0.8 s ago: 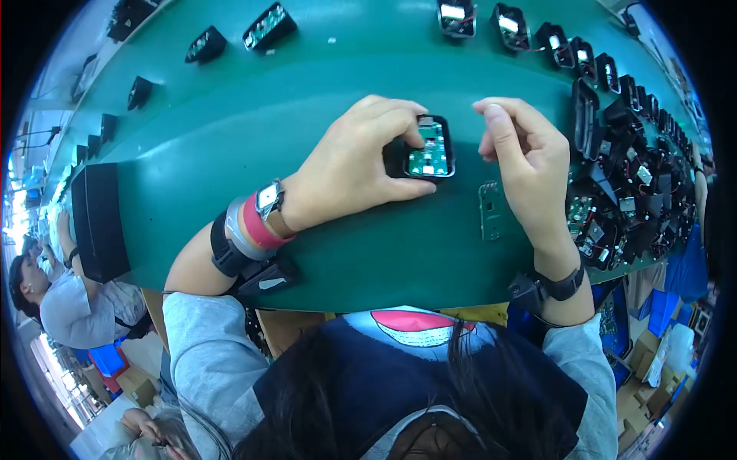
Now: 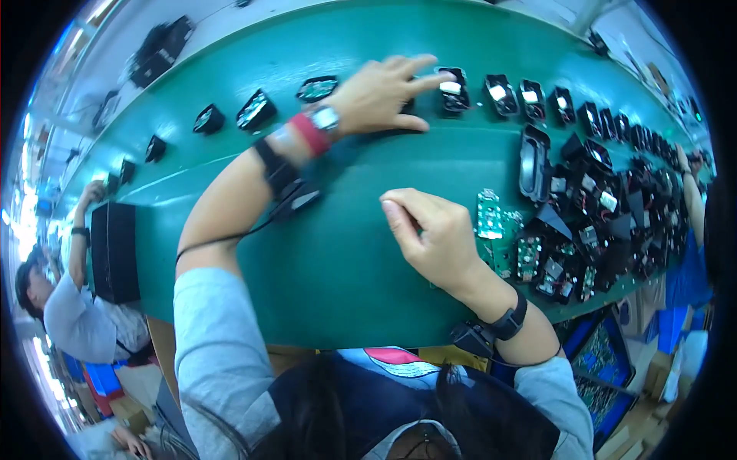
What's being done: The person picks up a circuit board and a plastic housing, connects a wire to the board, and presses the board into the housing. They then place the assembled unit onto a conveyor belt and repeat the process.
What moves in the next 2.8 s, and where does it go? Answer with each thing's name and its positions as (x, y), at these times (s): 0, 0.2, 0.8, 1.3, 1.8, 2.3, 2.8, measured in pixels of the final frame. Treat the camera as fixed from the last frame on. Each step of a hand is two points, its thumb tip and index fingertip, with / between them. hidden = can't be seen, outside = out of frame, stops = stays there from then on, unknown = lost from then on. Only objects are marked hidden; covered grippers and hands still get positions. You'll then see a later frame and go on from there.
black plastic housing with battery and wire: (453, 91) (450, 86) (144, 310) hidden hidden hidden hidden
black plastic housing with battery and wire: (501, 95) (501, 95) (501, 95) (501, 95) (501, 95) (409, 146) (387, 221)
green circuit board: (489, 215) (489, 215) (489, 215) (489, 215) (489, 215) (492, 205) (432, 192)
left hand: (427, 123)/(445, 74) (449, 108)/(452, 79) (154, 306)/(144, 312) (178, 329)/(167, 326) (460, 85)/(497, 83) (406, 164)/(398, 126) (385, 218)/(391, 204)
right hand: (386, 208)/(384, 203) (389, 202)/(387, 198) (394, 203)/(390, 201) (388, 207)/(385, 202) (394, 250)/(389, 240) (483, 197)/(502, 185) (424, 194)/(423, 155)

